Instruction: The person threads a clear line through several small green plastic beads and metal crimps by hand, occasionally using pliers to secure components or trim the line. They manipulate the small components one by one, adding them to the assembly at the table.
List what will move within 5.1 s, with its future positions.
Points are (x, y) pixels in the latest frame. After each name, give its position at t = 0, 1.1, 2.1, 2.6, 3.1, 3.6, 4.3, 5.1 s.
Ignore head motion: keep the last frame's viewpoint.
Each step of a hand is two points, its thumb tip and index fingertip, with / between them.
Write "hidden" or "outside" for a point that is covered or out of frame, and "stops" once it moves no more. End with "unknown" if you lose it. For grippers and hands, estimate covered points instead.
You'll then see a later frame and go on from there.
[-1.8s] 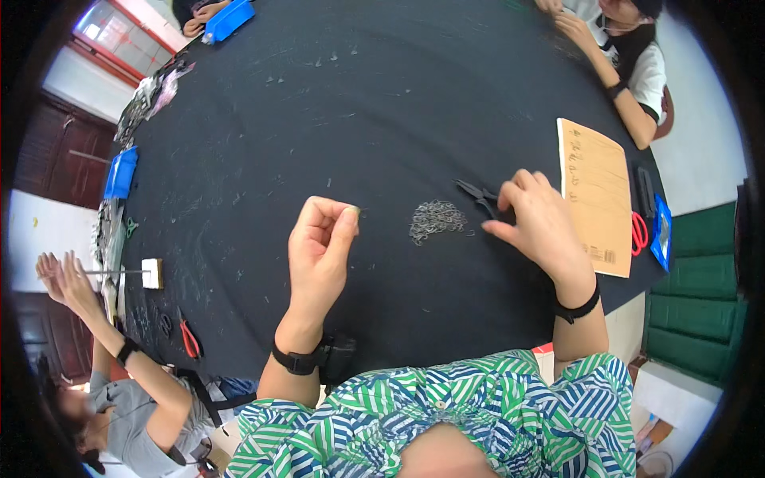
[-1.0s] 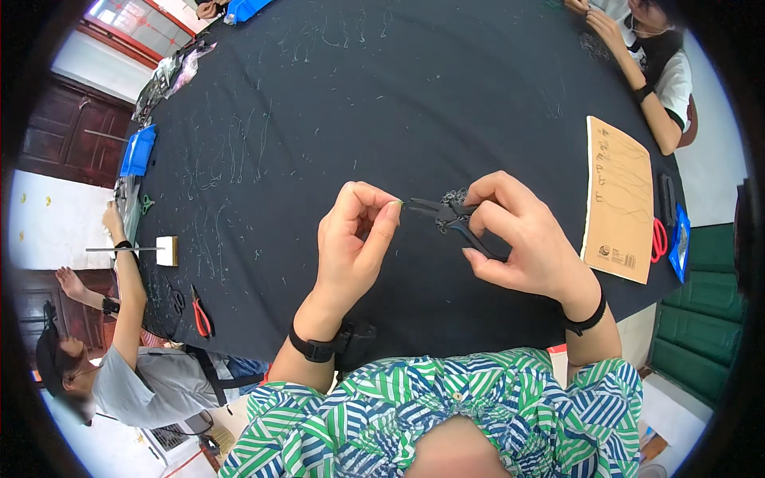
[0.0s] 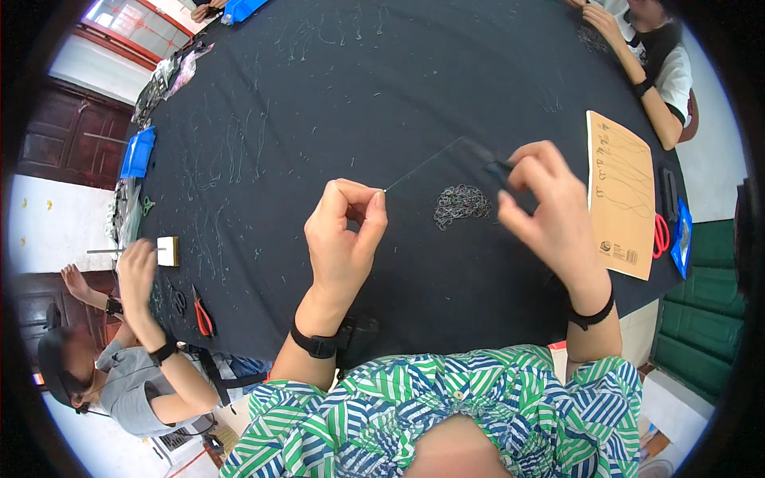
black pliers with blue-tipped handles: (500, 170) (553, 176) (549, 181) stops
thin green line with tied hook: (423, 164) (470, 165) (418, 210) (423, 210) (431, 195) (452, 127) (471, 151) (481, 151)
left hand: (378, 195)/(372, 203) (321, 183)/(324, 187) (401, 218)/(402, 206) (404, 218)/(406, 207) (402, 205)/(397, 206) (419, 161)/(419, 169) (450, 176)/(449, 175) (445, 177)/(438, 179)
right hand: (509, 197)/(525, 187) (557, 202)/(573, 197) (427, 215)/(431, 217) (434, 215)/(439, 218) (466, 189)/(474, 186) (493, 92)/(491, 94) (521, 139)/(532, 141) (532, 128)/(543, 135)

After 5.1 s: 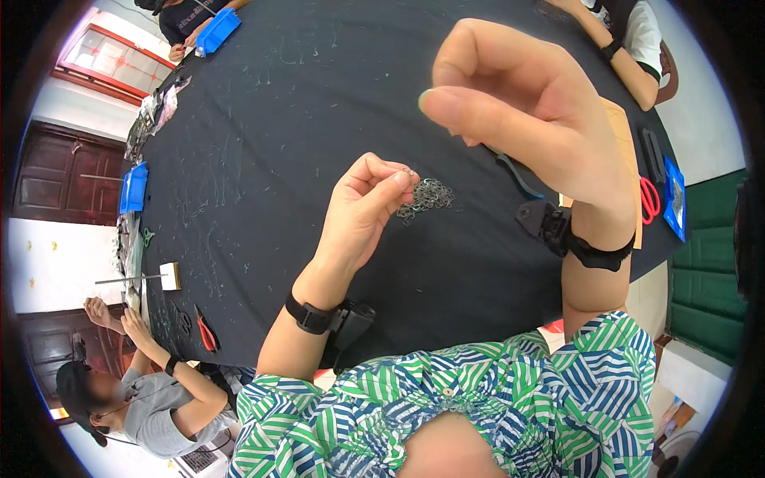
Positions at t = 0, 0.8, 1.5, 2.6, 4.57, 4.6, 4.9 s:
thin green line with tied hook: (416, 143) (362, 178) (362, 177) (160, 234) hidden hidden hidden
left hand: (400, 174)/(393, 177) (355, 183)/(349, 185) (358, 188)/(353, 182) (145, 243)/(149, 244) (277, 262)/(272, 253) (288, 265)/(283, 255) (325, 271)/(316, 269)
right hand: (433, 110)/(453, 114) (377, 178)/(380, 168) (372, 175)/(383, 175) (393, 182)/(405, 177) (519, 86)/(519, 82) stops

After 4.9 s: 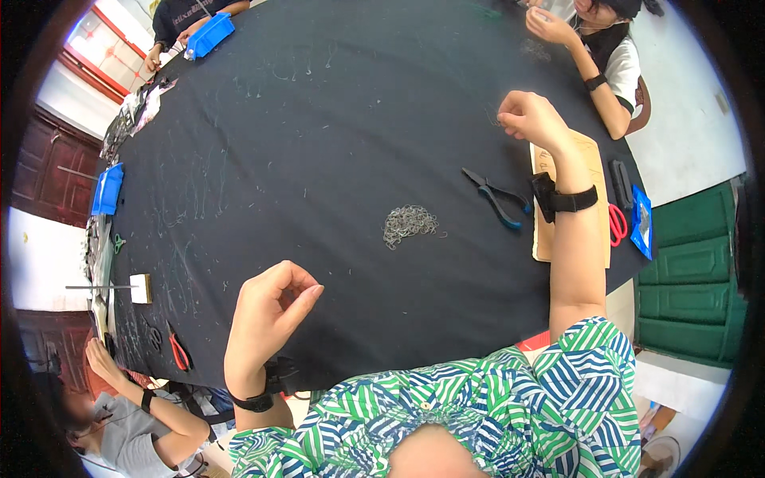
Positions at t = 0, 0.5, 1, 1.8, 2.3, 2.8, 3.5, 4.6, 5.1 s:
thin green line: (488, 105) (489, 110) (470, 114) (394, 243) (357, 265) (333, 263) (313, 286) (303, 285) (306, 286)
left hand: (317, 289)/(308, 287) (346, 294)/(343, 285) (346, 288)/(343, 275) (283, 279)/(285, 287) (336, 259)/(338, 264) (272, 279)/(275, 280) (387, 245)/(396, 247) (390, 252)/(391, 258) (392, 255)/(389, 257)
right hand: (504, 117)/(506, 115) (506, 120)/(508, 120) (483, 114)/(485, 109) (415, 240)/(418, 229) (380, 273)/(372, 261) (399, 249)/(395, 252) (404, 266)/(404, 251) (409, 258)/(414, 250) (432, 227)/(435, 224)

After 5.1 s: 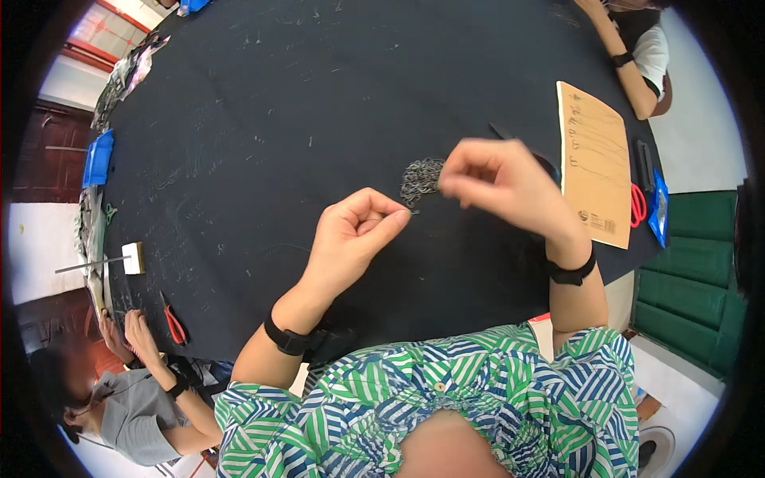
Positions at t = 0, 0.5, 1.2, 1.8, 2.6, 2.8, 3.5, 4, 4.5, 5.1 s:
small metal fishing hook: hidden (466, 196) (421, 209) (417, 217) (417, 229) (420, 220) (416, 209) (407, 204) (404, 208) (410, 212)
left hand: (404, 215)/(400, 217) (397, 203)/(397, 209) (405, 209)/(400, 213) (408, 215)/(404, 222) (406, 229)/(403, 242) (409, 223)/(405, 233) (401, 216)/(398, 209) stops
right hand: (452, 186)/(454, 182) (477, 194)/(479, 188) (432, 195)/(437, 196) (428, 210)/(432, 205) (437, 224)/(437, 212) (438, 218)/(440, 211) (424, 207)/(429, 211) (425, 207)/(431, 203) (429, 213)/(432, 208) (432, 217)/(440, 212)

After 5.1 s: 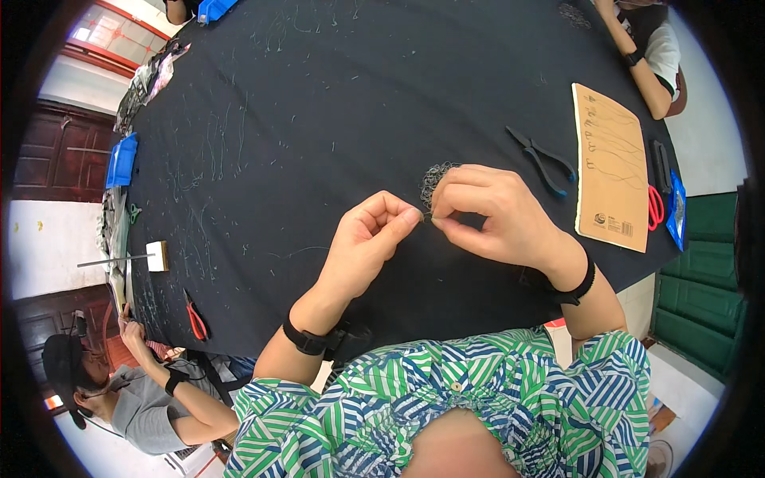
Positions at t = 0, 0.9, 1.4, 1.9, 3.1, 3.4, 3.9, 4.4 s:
thin green line: (320, 249) (323, 249) (321, 248) (320, 249) (433, 201) (430, 195) (474, 157) (446, 174)
small metal fishing hook: (424, 216) hidden hidden (425, 217) (435, 180) (421, 178) (402, 176) (414, 192)
left hand: (412, 212)/(412, 219) (422, 220)/(420, 229) (420, 220)/(415, 229) (418, 218)/(414, 225) (424, 185)/(425, 193) (404, 169)/(402, 177) (391, 178)/(389, 186) (405, 191)/(399, 200)
right hand: (445, 221)/(453, 216) (444, 225)/(445, 216) (437, 227)/(436, 211) (440, 219)/(445, 211) (428, 238)/(403, 201) (449, 215)/(451, 224) (537, 109)/(537, 127) (501, 131)/(490, 115)

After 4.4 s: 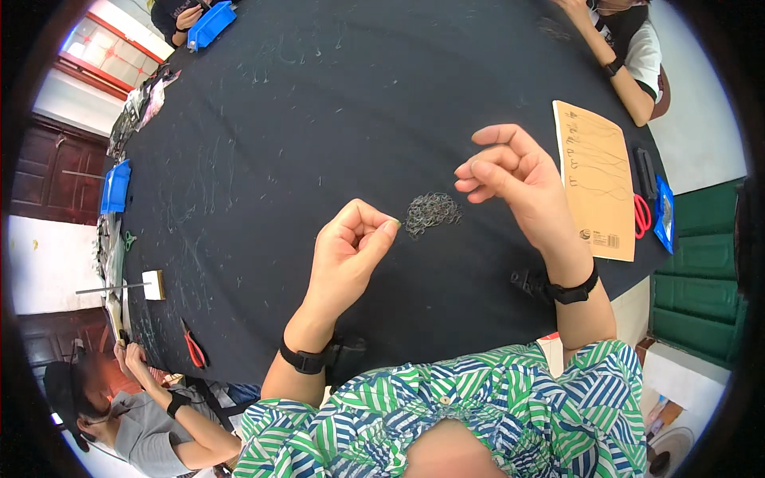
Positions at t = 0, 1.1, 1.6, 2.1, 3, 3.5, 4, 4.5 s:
thin green line: (430, 206) (422, 231) (424, 233) (423, 233) (423, 234) (421, 237) (420, 239) (411, 240)
small metal fishing hook: (400, 223) (421, 234) (421, 234) (418, 234) (421, 235) (419, 237) (405, 228) (401, 227)
left hand: (391, 223)/(386, 232) (411, 238)/(412, 238) (407, 237)/(410, 236) (407, 239)/(405, 241) (412, 238)/(413, 234) (411, 238)/(409, 238) (399, 228)/(399, 231) (390, 226)/(394, 229)
right hand: (482, 161)/(471, 145) (437, 229)/(436, 223) (439, 231)/(437, 224) (441, 230)/(443, 223) (440, 234)/(439, 226) (441, 237)/(439, 229) (444, 213)/(446, 199) (429, 248)/(431, 209)

